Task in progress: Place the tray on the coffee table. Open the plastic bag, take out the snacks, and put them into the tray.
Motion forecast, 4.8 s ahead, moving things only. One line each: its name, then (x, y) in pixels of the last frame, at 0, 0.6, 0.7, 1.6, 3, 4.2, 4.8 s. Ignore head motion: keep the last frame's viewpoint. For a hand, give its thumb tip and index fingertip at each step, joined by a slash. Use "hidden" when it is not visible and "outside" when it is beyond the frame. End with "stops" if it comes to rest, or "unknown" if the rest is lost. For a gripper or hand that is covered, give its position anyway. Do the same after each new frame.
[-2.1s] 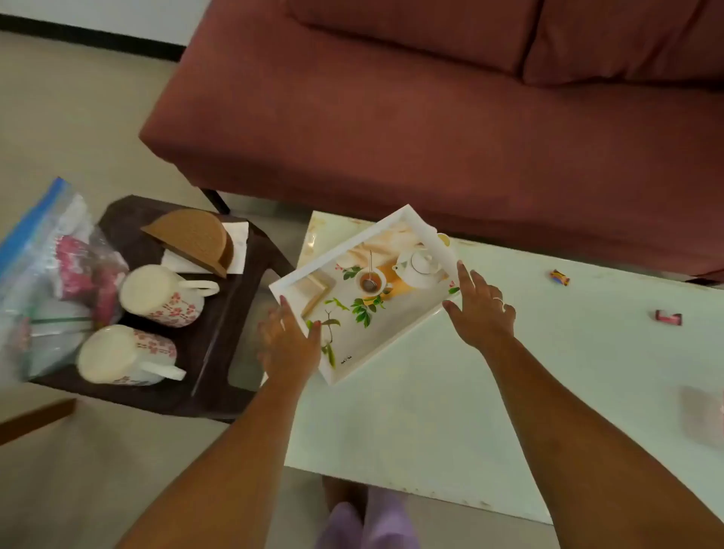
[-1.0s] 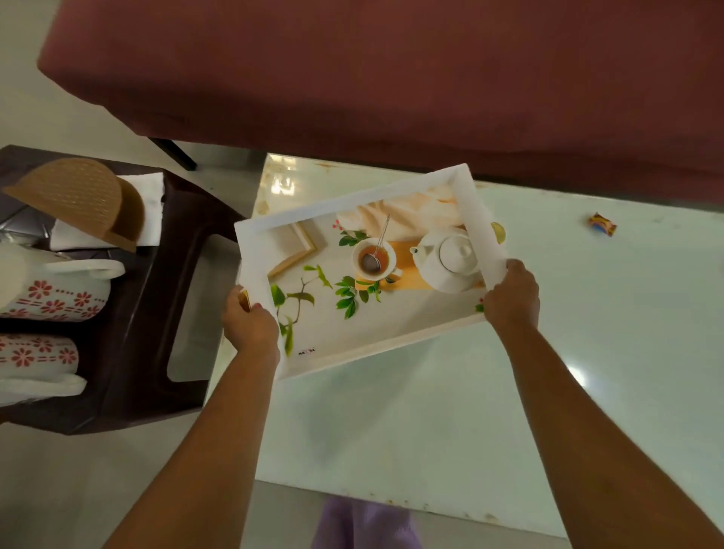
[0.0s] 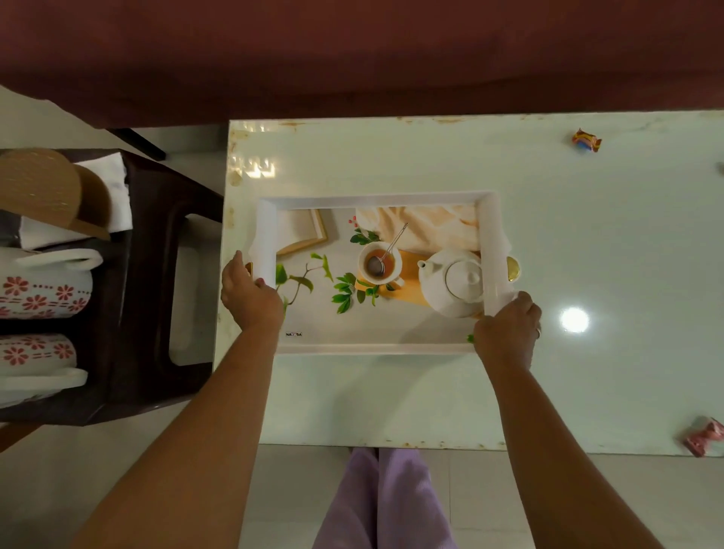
white printed serving tray: (379, 274) (401, 264) stops
clear zip bag with blue seal: outside outside outside outside outside (267, 342) (289, 405)
left hand: (261, 280)/(236, 252) (140, 298)/(62, 259) (69, 308)/outside outside unknown
right hand: (491, 321)/(526, 293) (202, 293)/(203, 211) (115, 304)/(104, 218) outside unknown

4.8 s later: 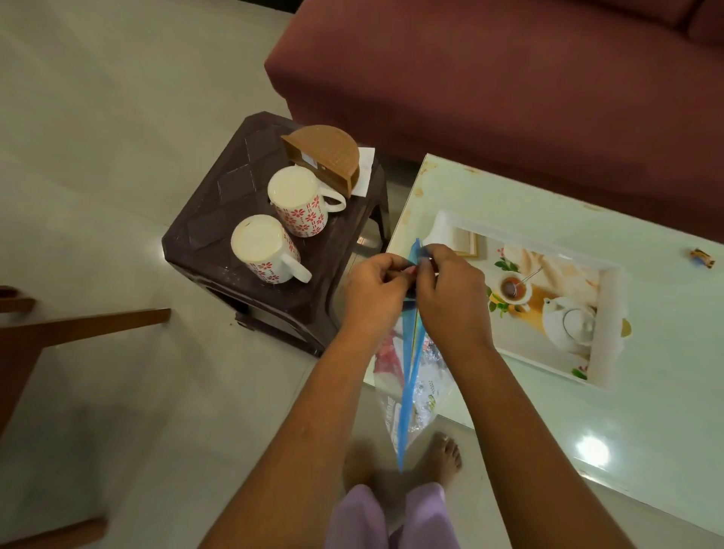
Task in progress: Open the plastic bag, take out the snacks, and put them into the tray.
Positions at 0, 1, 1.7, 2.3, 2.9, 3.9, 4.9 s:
clear zip bag with blue seal: (409, 368) (421, 366) (425, 359) (425, 358) (427, 341) (402, 261) (409, 266)
green snack packet: hidden hidden hidden hidden (423, 269) (395, 247) (400, 255)
left hand: (411, 269)/(416, 270) (428, 240)/(422, 256) (427, 243)/(414, 252) (411, 256)/(407, 264) (415, 269)/(421, 293) (410, 272)/(411, 287) (372, 251)/(378, 272)
right hand: (424, 255)/(418, 252) (434, 247)/(421, 256) (441, 239)/(436, 247) (447, 256)/(443, 259) (435, 268)/(438, 285) (426, 254)/(422, 276) (468, 255)/(472, 217)

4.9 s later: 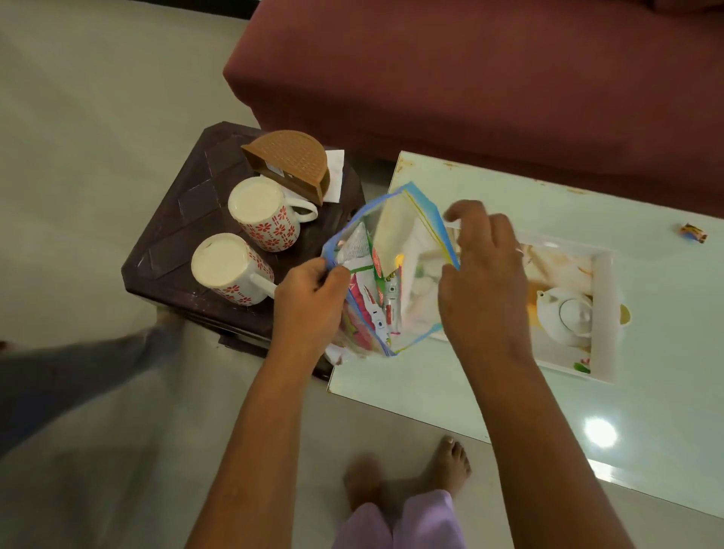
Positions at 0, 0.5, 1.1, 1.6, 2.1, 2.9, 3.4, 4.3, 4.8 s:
clear zip bag with blue seal: (385, 277) (397, 302) (432, 289) (464, 282) (475, 269) (445, 284) (411, 288) (440, 283) (443, 289)
pink snack packet: hidden hidden (492, 258) (610, 291) (590, 274) (615, 267) stops
green snack packet: (373, 266) (376, 266) hidden hidden hidden (435, 263) (402, 284) (594, 337) (588, 336)
left hand: (343, 263)/(352, 287) (360, 283)/(373, 304) (420, 263)/(422, 287) (476, 254)/(464, 272) (478, 241)/(498, 247) (402, 266)/(433, 270) (383, 267)/(401, 269) (449, 267)/(439, 284) (456, 276)/(446, 294)
right hand: (449, 259)/(449, 217) (381, 319)/(357, 312) (507, 268)/(537, 232) (631, 294)/(642, 270) (617, 273)/(629, 250) (412, 298)/(399, 261) (408, 265)/(403, 263) (648, 344)/(654, 348) (646, 335)/(665, 326)

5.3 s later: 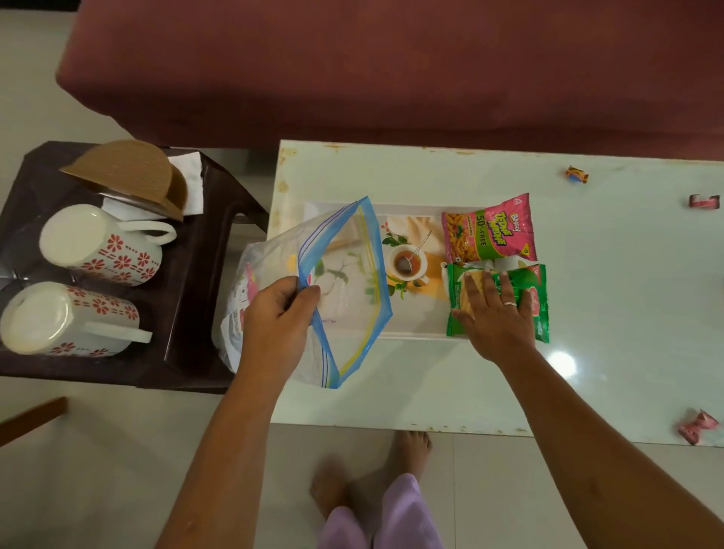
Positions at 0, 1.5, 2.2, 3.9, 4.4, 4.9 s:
clear zip bag with blue seal: (305, 297) (302, 296) (315, 284) (303, 319) (266, 295) (290, 298)
green snack packet: (498, 301) (513, 301) stops
pink snack packet: hidden (330, 242) (452, 255) stops
pink snack packet: hidden hidden hidden hidden (308, 297) (445, 293)
left hand: (310, 286)/(308, 303) (264, 272)/(264, 298) (307, 259)/(309, 281) (271, 318)/(278, 341) (244, 300)/(235, 339) (302, 290)/(267, 288)
right hand: (458, 305)/(473, 270) (389, 224)/(354, 203) (482, 235)/(477, 255) unknown

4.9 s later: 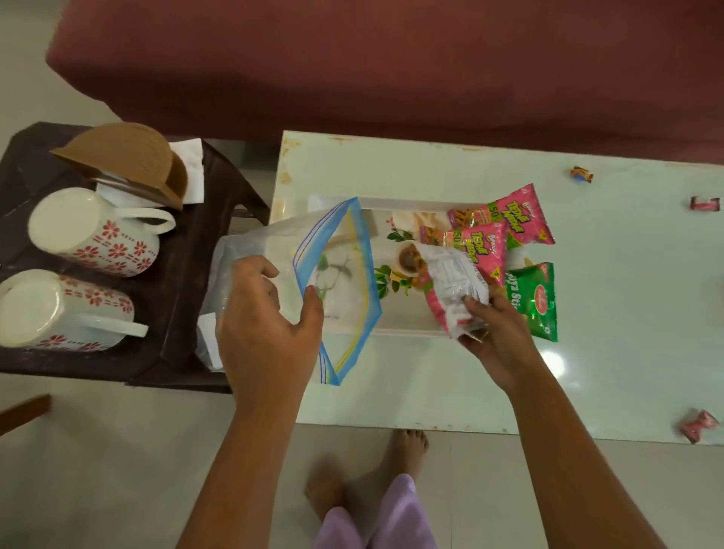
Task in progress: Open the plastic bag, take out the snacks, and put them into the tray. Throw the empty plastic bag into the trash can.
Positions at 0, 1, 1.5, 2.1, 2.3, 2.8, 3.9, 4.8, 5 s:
clear zip bag with blue seal: (294, 292) (299, 303) (299, 303) (299, 303) (299, 303) (297, 309) hidden hidden outside
pink snack packet: (469, 247) (469, 247) (460, 238) (457, 224) stops
left hand: (314, 281)/(277, 279) (463, 306)/(442, 278) (462, 297)/(433, 270) (464, 301)/(433, 266) (448, 299)/(427, 257) (320, 326)/(293, 291) unknown
right hand: (463, 301)/(463, 286) (469, 289)/(469, 314) (475, 252)/(487, 223) (462, 283)/(482, 252) (462, 282)/(489, 253) (359, 321)/(381, 310) unknown

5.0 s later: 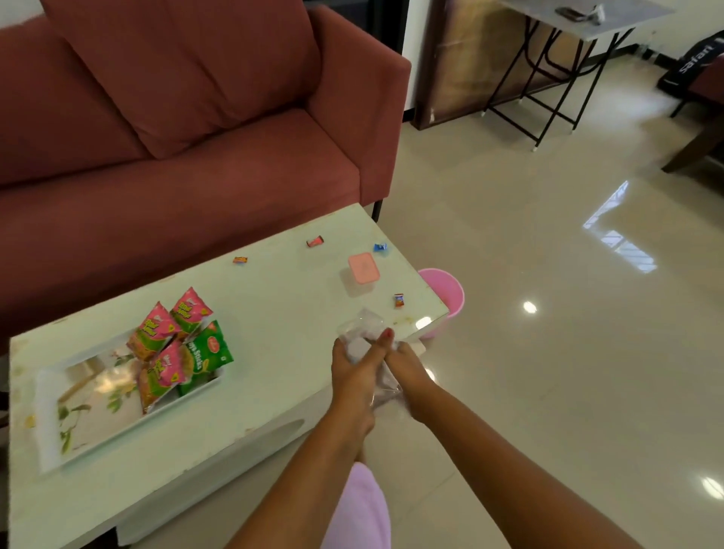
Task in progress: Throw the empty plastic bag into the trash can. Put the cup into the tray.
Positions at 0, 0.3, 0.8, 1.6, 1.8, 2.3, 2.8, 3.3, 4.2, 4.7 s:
clear zip bag with blue seal: (368, 353) (371, 304) (428, 244) (439, 289) (431, 289) (431, 289) (431, 289) hidden hidden hidden
left hand: (390, 327)/(356, 328) (367, 268)/(361, 271) (425, 231)/(437, 228) (434, 274)/(431, 272) (436, 275)/(426, 274) (428, 264)/(427, 256) (343, 293)/(341, 287) (217, 395)/(217, 388) outside outside
right hand: (364, 334)/(357, 345) (368, 278)/(368, 280) (424, 220)/(423, 213) (434, 273)/(445, 279) (440, 279)/(449, 276) (434, 271)/(435, 268) (370, 280)/(368, 277) (246, 372)/(247, 364) outside outside

